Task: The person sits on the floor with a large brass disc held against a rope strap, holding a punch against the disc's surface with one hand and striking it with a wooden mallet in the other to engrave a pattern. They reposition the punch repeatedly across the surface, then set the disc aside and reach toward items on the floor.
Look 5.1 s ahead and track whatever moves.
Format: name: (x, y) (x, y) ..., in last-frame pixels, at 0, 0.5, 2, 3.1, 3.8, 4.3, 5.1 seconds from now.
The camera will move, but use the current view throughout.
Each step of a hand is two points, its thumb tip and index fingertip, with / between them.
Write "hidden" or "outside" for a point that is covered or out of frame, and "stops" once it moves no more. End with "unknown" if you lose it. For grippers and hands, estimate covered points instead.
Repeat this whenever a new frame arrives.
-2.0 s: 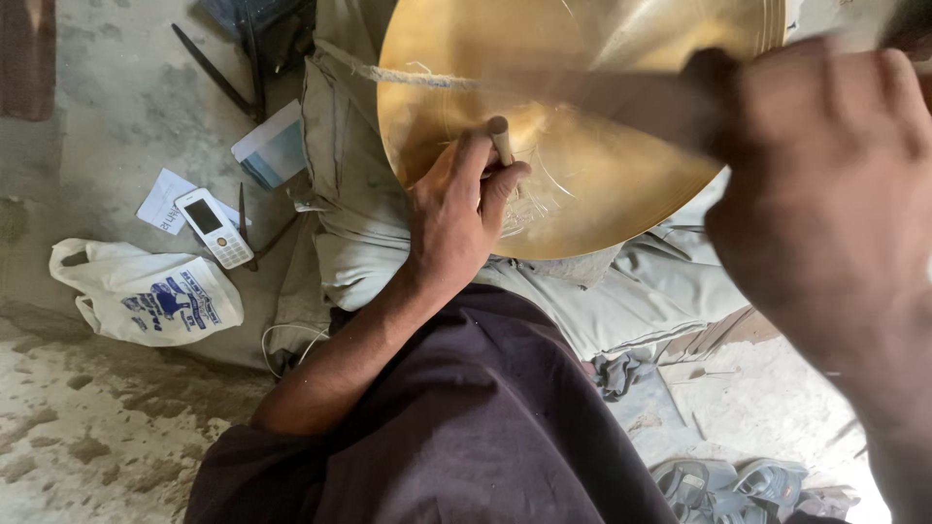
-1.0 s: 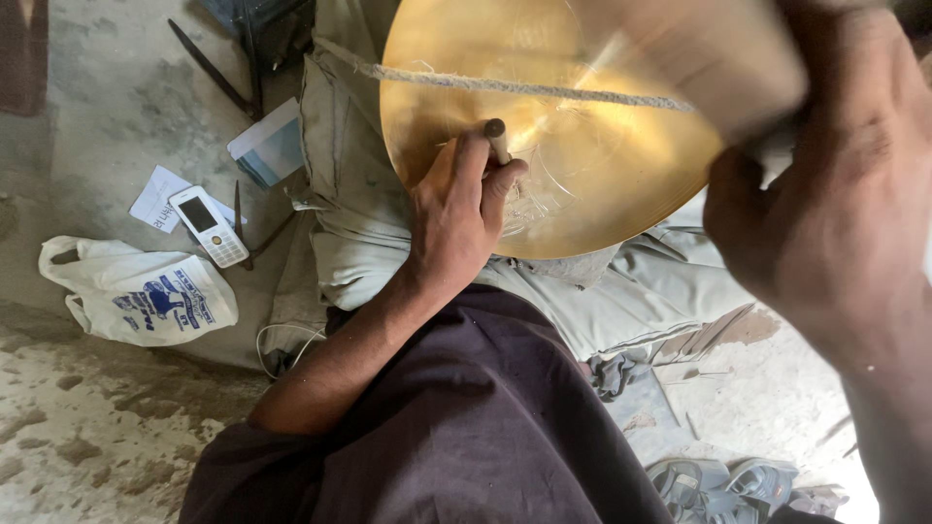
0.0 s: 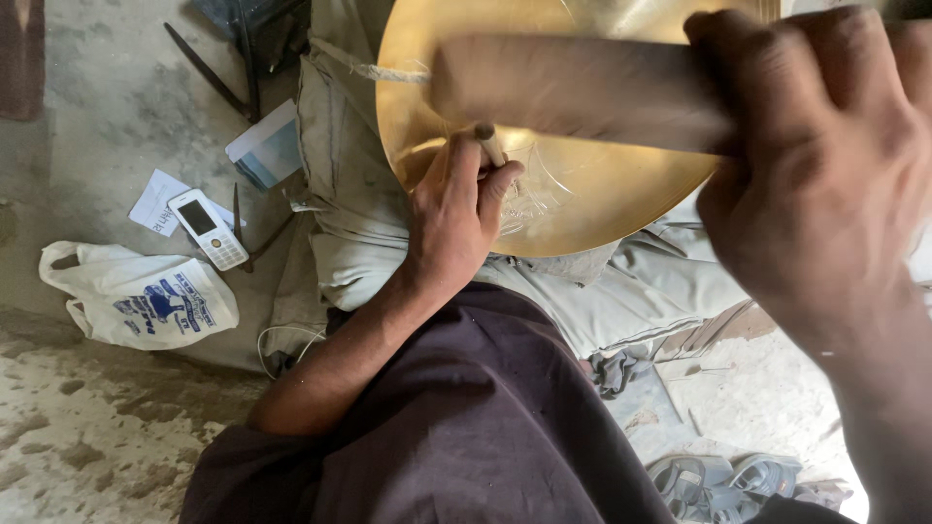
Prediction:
wooden mallet stick: (670, 98) (702, 73) (652, 103) (700, 69) (742, 34) outside outside
metal engraving punch: (498, 157) (509, 156) (495, 163) (521, 139) (546, 112) (560, 95) (589, 72)
left hand: (522, 167)/(490, 140) (529, 168)/(503, 138) (522, 172)/(494, 161) (546, 145)/(519, 126) (572, 126)/(541, 103) (588, 107)/(554, 79) (616, 85)/(588, 60)
right hand: (747, 105)/(710, 59) (779, 142)/(774, 54) (740, 111)/(715, 67) (795, 51)/outside (890, 15)/outside outside outside

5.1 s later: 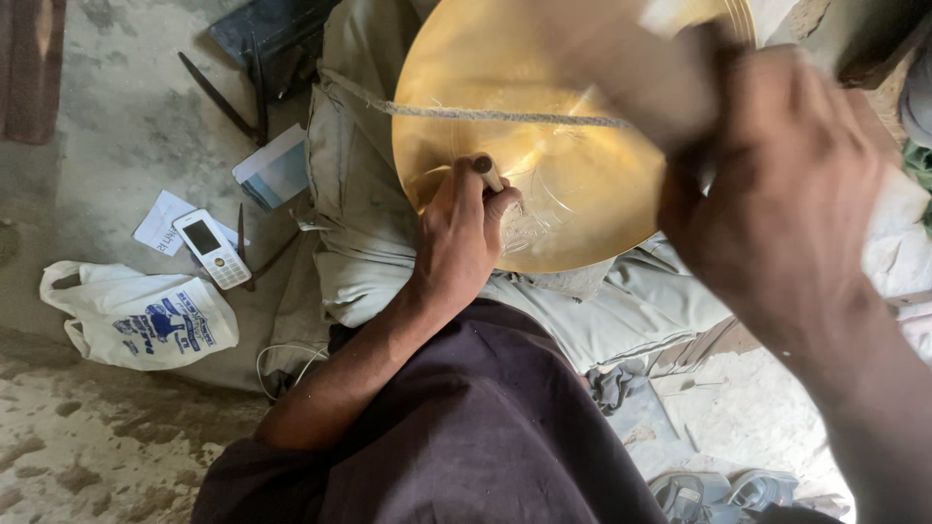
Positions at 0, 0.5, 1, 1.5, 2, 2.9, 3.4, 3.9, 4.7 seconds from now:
wooden mallet stick: (663, 87) (661, 79) (704, 67) (712, 59) (712, 100) (788, 177) (752, 208) (733, 317) (844, 257)
metal engraving punch: (495, 183) (502, 176) (511, 177) (521, 171) (535, 171) (358, 149) (395, 172) (431, 194) (641, 174)
left hand: (517, 193)/(493, 174) (526, 189)/(496, 159) (534, 185)/(508, 169) (547, 182)/(514, 174) (559, 180)/(531, 160) (395, 162)/(359, 132) (433, 190)/(398, 153) (465, 212)/(438, 178) (645, 189)/(660, 151)
right hand: (725, 126)/(691, 98) (738, 126)/(699, 110) (766, 125)/(742, 75) (775, 119)/(729, 53) (815, 105)/(781, 86) (755, 148)/(804, 118) (671, 191)/(705, 172) (703, 294)/(708, 292) (759, 293)/(802, 273)

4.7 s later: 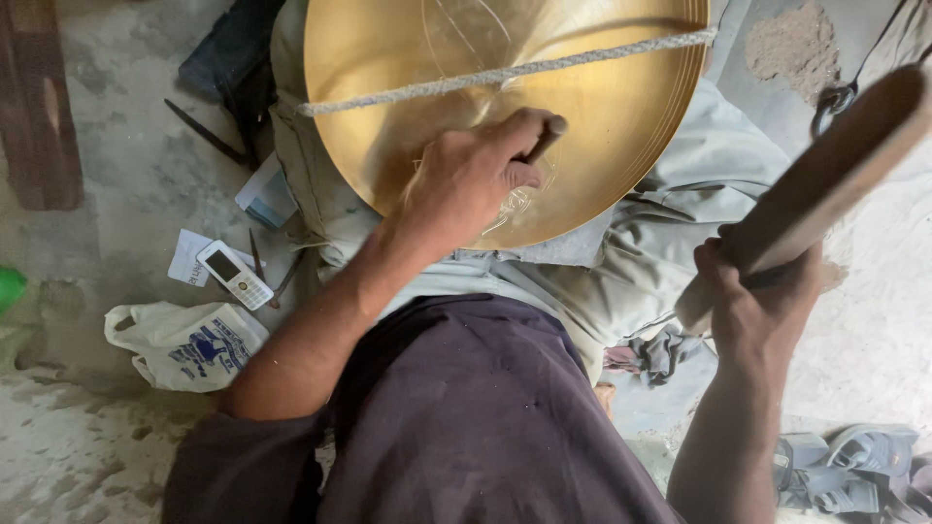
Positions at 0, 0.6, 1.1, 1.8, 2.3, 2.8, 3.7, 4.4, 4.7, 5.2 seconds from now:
wooden mallet stick: (801, 201) (709, 203) (719, 196) (702, 254) (836, 192) (746, 38) (667, 24) outside outside outside
metal engraving punch: (534, 151) (564, 169) (573, 169) (594, 190) (467, 158) (496, 156) (513, 139) (524, 129) stops
left hand: (544, 166)/(546, 124) (548, 183)/(582, 152) (558, 169)/(589, 150) (574, 174)/(608, 179) (501, 150)/(473, 138) (526, 149)/(490, 140) (546, 133)/(517, 137) (555, 134)/(517, 127) (556, 125)/(525, 119) (565, 133)/(539, 141)
right hand: (709, 255)/(761, 225) (731, 230)/(753, 190) (738, 235)/(758, 181) (697, 279)/(722, 251) (759, 254)/(819, 224) (877, 63)/outside outside outside outside outside

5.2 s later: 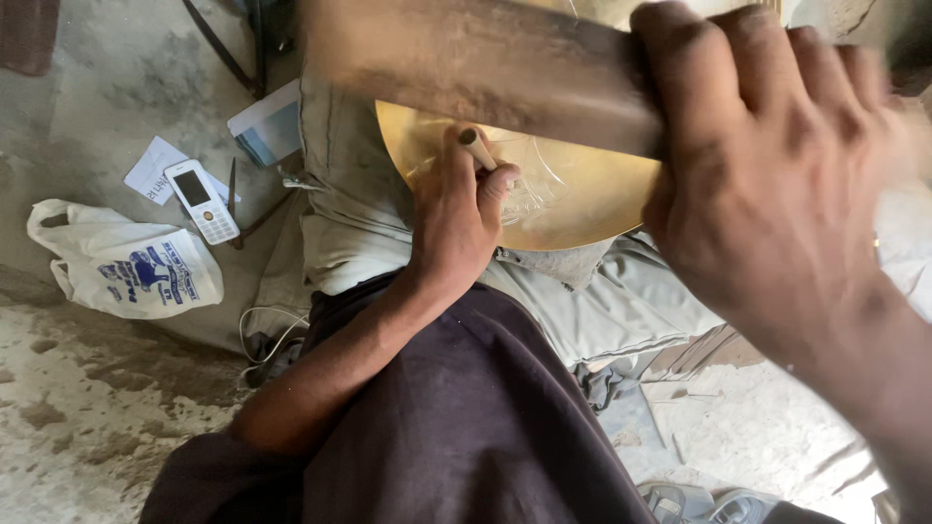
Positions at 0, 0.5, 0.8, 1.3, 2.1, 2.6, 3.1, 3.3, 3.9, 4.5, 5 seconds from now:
wooden mallet stick: (582, 84) (586, 72) (600, 96) (607, 61) (641, 116) (653, 116) (673, 127) (705, 169) (706, 298) (649, 311) (695, 332)
metal engraving punch: (485, 159) (487, 165) (492, 160) (491, 164) (497, 160) (500, 158) (503, 170) (521, 173) (578, 183) (593, 208) (605, 198)
left hand: (515, 173)/(491, 173) (518, 169)/(488, 159) (521, 174)/(493, 158) (521, 168)/(495, 157) (529, 167)/(499, 163) (532, 172)/(505, 167) (534, 174)/(504, 176) (494, 143)/(459, 104) (561, 197)/(600, 172) (587, 192)/(601, 197) (591, 187)/(619, 185)
right hand: (693, 95)/(669, 31) (725, 132)/(704, 41) (714, 113)/(681, 54) (722, 111)/(702, 74) (736, 101)/(716, 63) (744, 118)/(723, 63) (749, 144)/(724, 70) (776, 223)/(789, 153) (624, 330)/(672, 316) (623, 335)/(665, 316) (637, 328)/(678, 313)

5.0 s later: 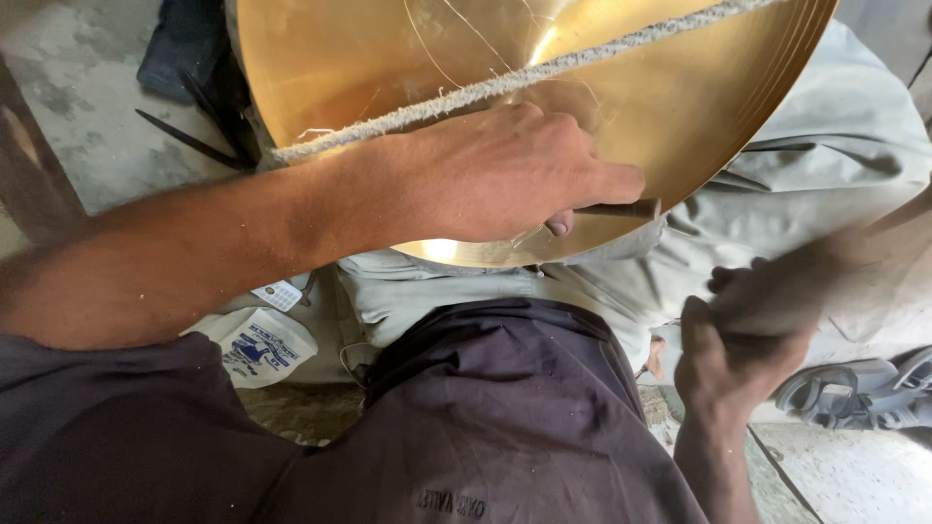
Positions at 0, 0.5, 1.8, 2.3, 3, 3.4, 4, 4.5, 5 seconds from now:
wooden mallet stick: (779, 294) (768, 279) (839, 284) (794, 276) (852, 270) (847, 267) (809, 281) outside outside
metal engraving punch: (597, 210) (611, 212) (628, 207) (637, 203) (648, 199) (659, 191) (661, 195) (550, 141) (566, 156)
left hand: (574, 202)/(610, 187) (580, 195)/(599, 189) (589, 191)/(625, 182) (599, 184)/(624, 172) (614, 180)/(637, 170) (609, 169)/(629, 155) (617, 156)/(633, 154) (592, 140)/(550, 88) (595, 167)/(565, 122)
right hand: (701, 303)/(750, 275) (710, 298)/(770, 262) (727, 292)/(805, 257) (725, 284)/(801, 252) (727, 293)/(785, 260) (735, 293)/(784, 258) (738, 294)/(802, 253) (852, 258)/outside outside

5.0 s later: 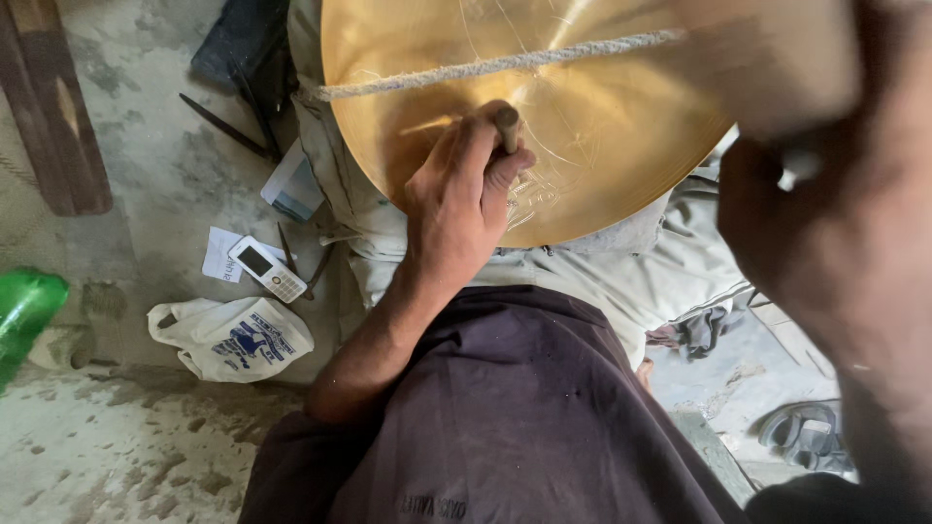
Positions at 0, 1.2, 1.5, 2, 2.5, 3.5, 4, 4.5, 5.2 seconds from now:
wooden mallet stick: (779, 70) (801, 166) (794, 200) (878, 140) (854, 139) (753, 82) (719, 60) (711, 59) (819, 44)
metal engraving punch: (510, 141) (576, 148) (584, 158) (569, 128) (578, 141) (523, 150) (518, 144) (518, 145) (510, 148)
left hand: (532, 152)/(509, 114) (572, 168)/(584, 126) (582, 175)/(606, 140) (575, 162)/(571, 109) (568, 153)/(589, 121) (544, 161)/(518, 119) (541, 154)/(512, 111) (541, 154)/(509, 120) (537, 161)/(505, 123)
right hand: (782, 141)/(806, 65) (792, 193)/(830, 138) (779, 235)/(801, 193) (793, 222)/(841, 162) (780, 204)/(827, 149) (825, 142)/(800, 76) (816, 108)/(794, 69) (817, 93)/(791, 75) (803, 89)/(756, 61)

